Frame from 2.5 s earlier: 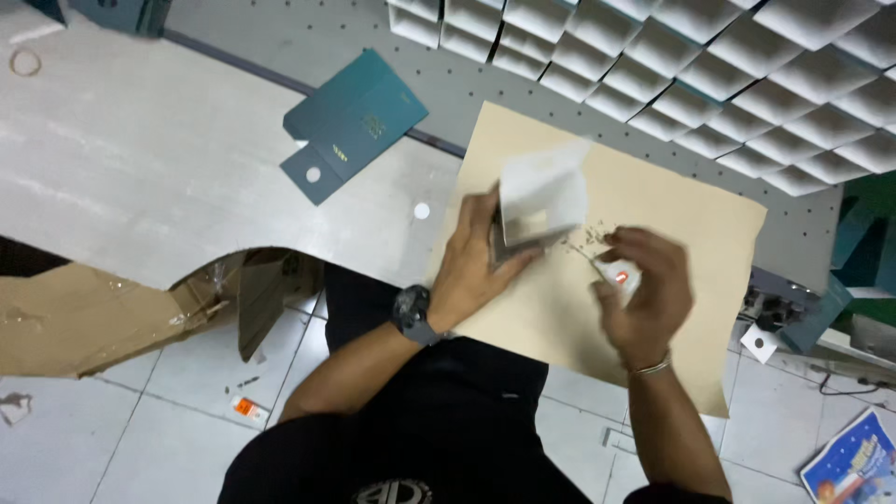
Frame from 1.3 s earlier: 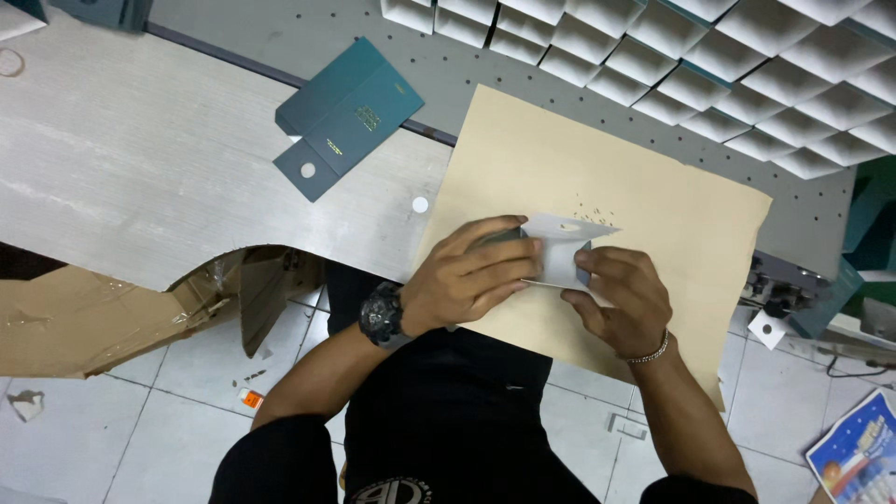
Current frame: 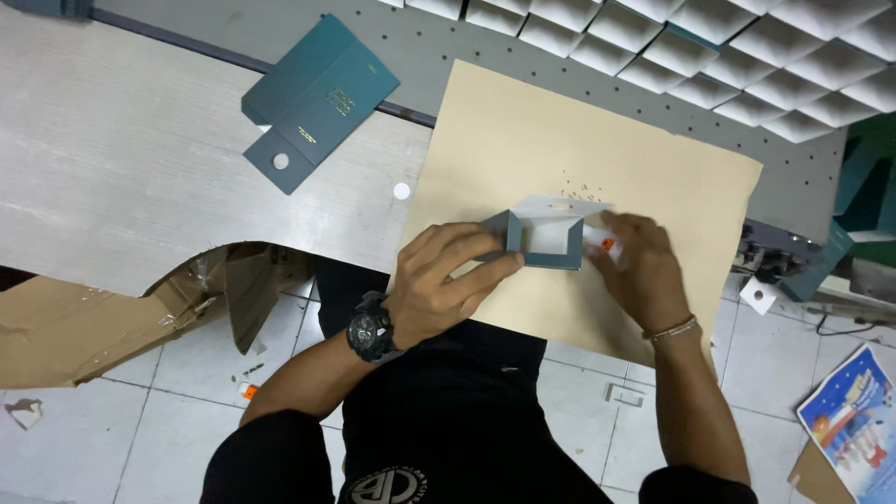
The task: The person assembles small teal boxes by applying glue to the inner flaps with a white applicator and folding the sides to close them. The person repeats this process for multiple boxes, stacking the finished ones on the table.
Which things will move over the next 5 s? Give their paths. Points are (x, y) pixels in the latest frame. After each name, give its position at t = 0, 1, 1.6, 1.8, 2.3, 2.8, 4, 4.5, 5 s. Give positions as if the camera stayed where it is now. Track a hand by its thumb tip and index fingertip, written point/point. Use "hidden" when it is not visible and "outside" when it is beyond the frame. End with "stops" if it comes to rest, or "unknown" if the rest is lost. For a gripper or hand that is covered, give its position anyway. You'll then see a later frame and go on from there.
white glue applicator bottle: (603, 242) (612, 258) (607, 271) (608, 268) (629, 269) (627, 285) (630, 288) (665, 286) (688, 256)
right hand: (589, 248)/(606, 218) (590, 262)/(596, 246) (591, 268)/(598, 259) (589, 266)/(601, 256) (613, 272)/(630, 258) (610, 283)/(623, 269) (615, 284)/(630, 278) (647, 278)/(666, 276) (668, 252)/(686, 244)

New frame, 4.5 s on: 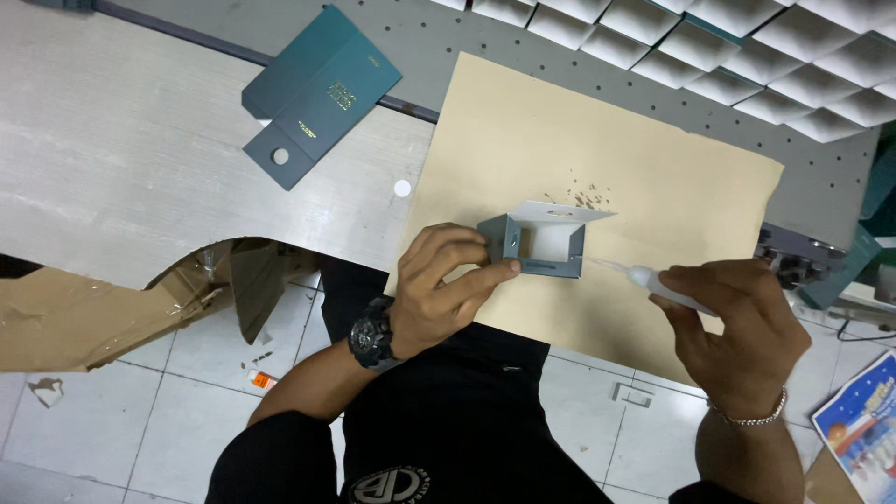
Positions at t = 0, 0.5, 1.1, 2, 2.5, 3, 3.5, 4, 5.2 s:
teal cardboard box: (538, 241) (540, 239) (536, 239) (518, 243) (519, 242) (519, 241) (520, 241) (526, 240) (528, 239)
white glue applicator bottle: (672, 290) (698, 259) (616, 255) stops
left hand: (504, 260)/(515, 263) (504, 264)/(515, 264) (505, 264)/(516, 263) (504, 268)/(512, 264) (503, 269)/(496, 260) (504, 269)/(502, 250) (507, 264)/(514, 255) (506, 261)/(519, 258) (507, 271)/(531, 271)
right hand: (653, 281)/(674, 280) (677, 254)/(696, 247) (628, 234)/(641, 198) (553, 269)/(535, 248) (547, 264)/(531, 249) (546, 263)/(529, 251) (545, 262)/(528, 250) (548, 264)/(537, 245) (549, 278)/(552, 263)

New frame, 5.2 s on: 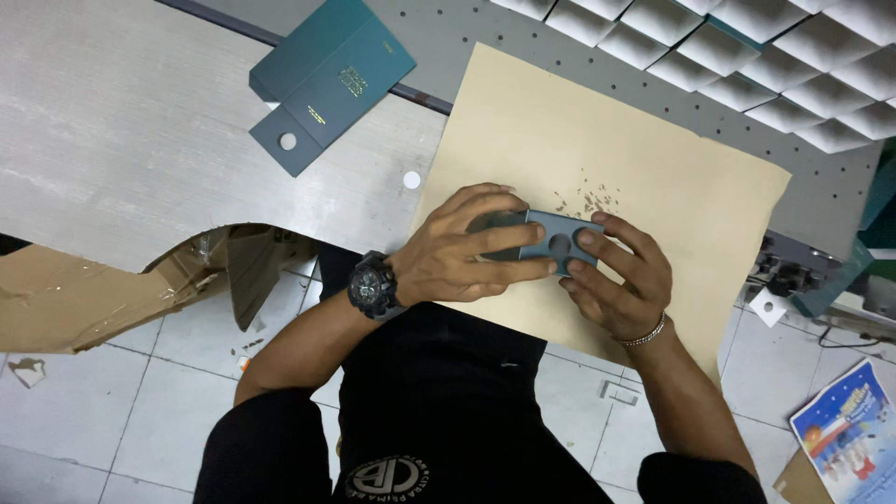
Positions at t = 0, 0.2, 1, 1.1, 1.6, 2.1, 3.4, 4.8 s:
teal cardboard box: (546, 239) (545, 240) (544, 241) (545, 242) (546, 233) (505, 214) (512, 221) hidden
left hand: (525, 272)/(549, 273) (526, 264)/(551, 270) (529, 267)/(552, 269) (535, 274)/(551, 269) (529, 257)/(536, 243) (468, 236)/(461, 196) (443, 185)/(484, 110) (374, 123)/(302, 19)
right hand: (565, 279)/(568, 265) (565, 281)/(567, 264) (566, 279)/(567, 260) (567, 279)/(567, 260) (560, 266)/(640, 204) (515, 262)/(550, 207) (533, 319)/(567, 282) unknown

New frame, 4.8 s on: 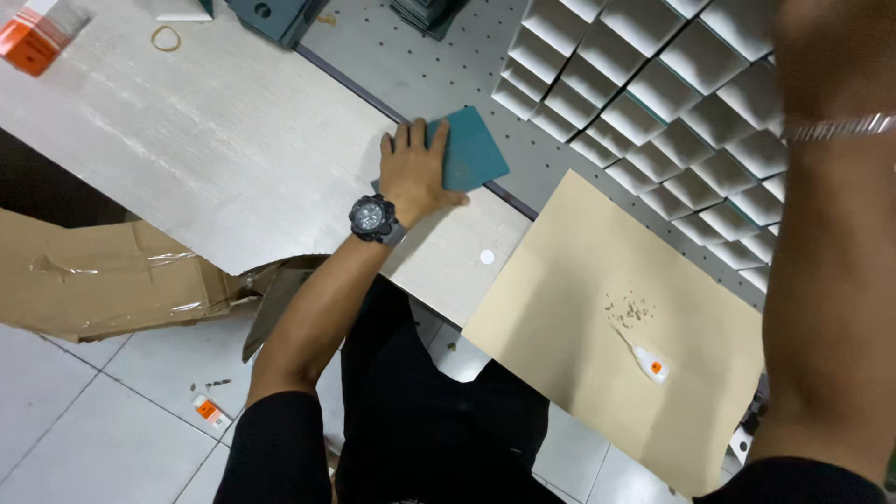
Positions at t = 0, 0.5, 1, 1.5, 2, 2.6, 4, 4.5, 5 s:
teal cardboard box: (451, 157) (554, 230) (624, 298) (697, 296) (618, 328) (608, 325) (612, 328) (620, 328) (624, 333)
left hand: (468, 205)/(443, 121) (547, 289)/(538, 168) (612, 347)/(612, 269) (596, 279)/(601, 261) (621, 352)/(639, 281) (595, 363)/(589, 307) (598, 345)/(607, 342) (601, 344)/(611, 343) (595, 339)/(610, 340)

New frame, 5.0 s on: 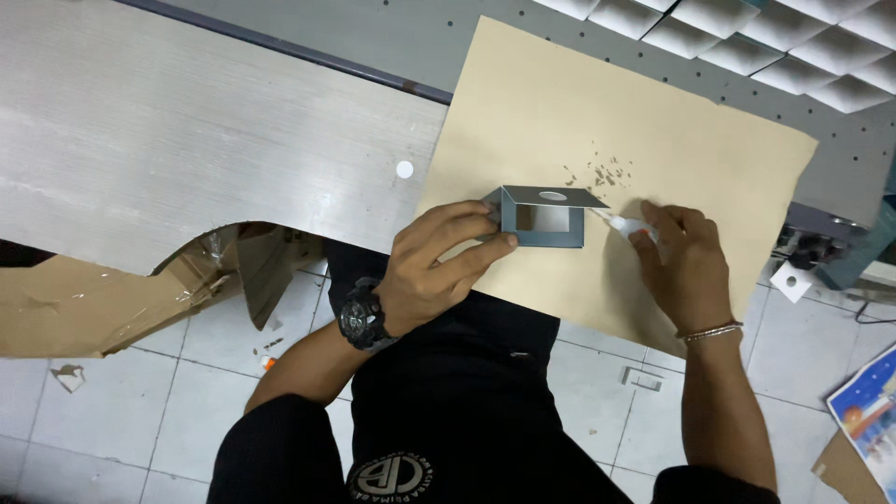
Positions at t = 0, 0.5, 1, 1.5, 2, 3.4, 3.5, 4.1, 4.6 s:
white glue applicator bottle: (637, 230) (682, 252) (612, 239) (611, 252) (618, 235) (666, 267) (681, 257) (675, 239) (640, 253)
right hand: (640, 233)/(649, 204) (669, 253)/(690, 238) (596, 241)/(607, 227) (594, 249)/(609, 237) (603, 237)/(615, 220) (647, 260)/(667, 249) (662, 253)/(683, 241) (665, 234)/(679, 225) (631, 253)/(634, 240)

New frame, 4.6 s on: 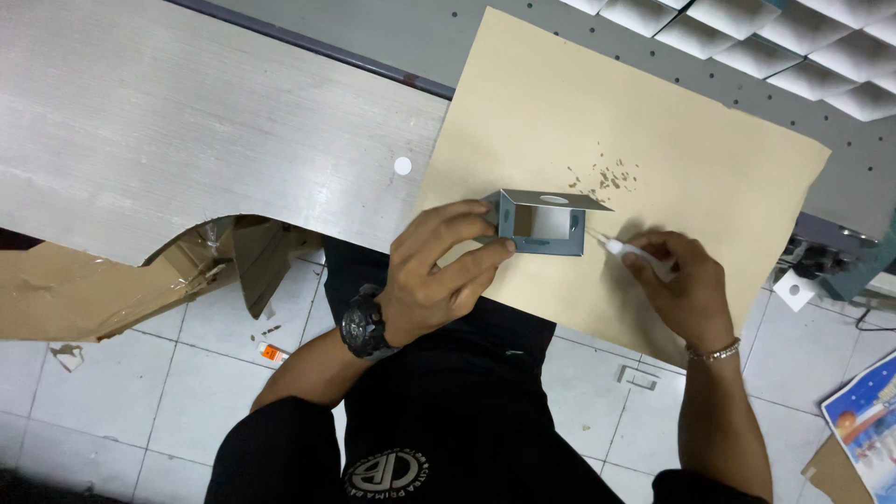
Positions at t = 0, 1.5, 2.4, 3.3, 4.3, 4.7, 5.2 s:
white glue applicator bottle: (641, 259) (608, 269) hidden hidden hidden hidden hidden
left hand: (500, 242)/(508, 245) (503, 252)/(495, 242) (512, 247)/(523, 234) (509, 239)/(524, 242) (509, 255)/(530, 252) (510, 254)/(533, 251) (509, 245)/(515, 234)
right hand: (632, 259)/(636, 247) (555, 244)/(539, 230) (557, 239)/(537, 232) (558, 266)/(559, 242) (541, 255)/(552, 242) (540, 255)/(553, 241) (547, 255)/(635, 185)

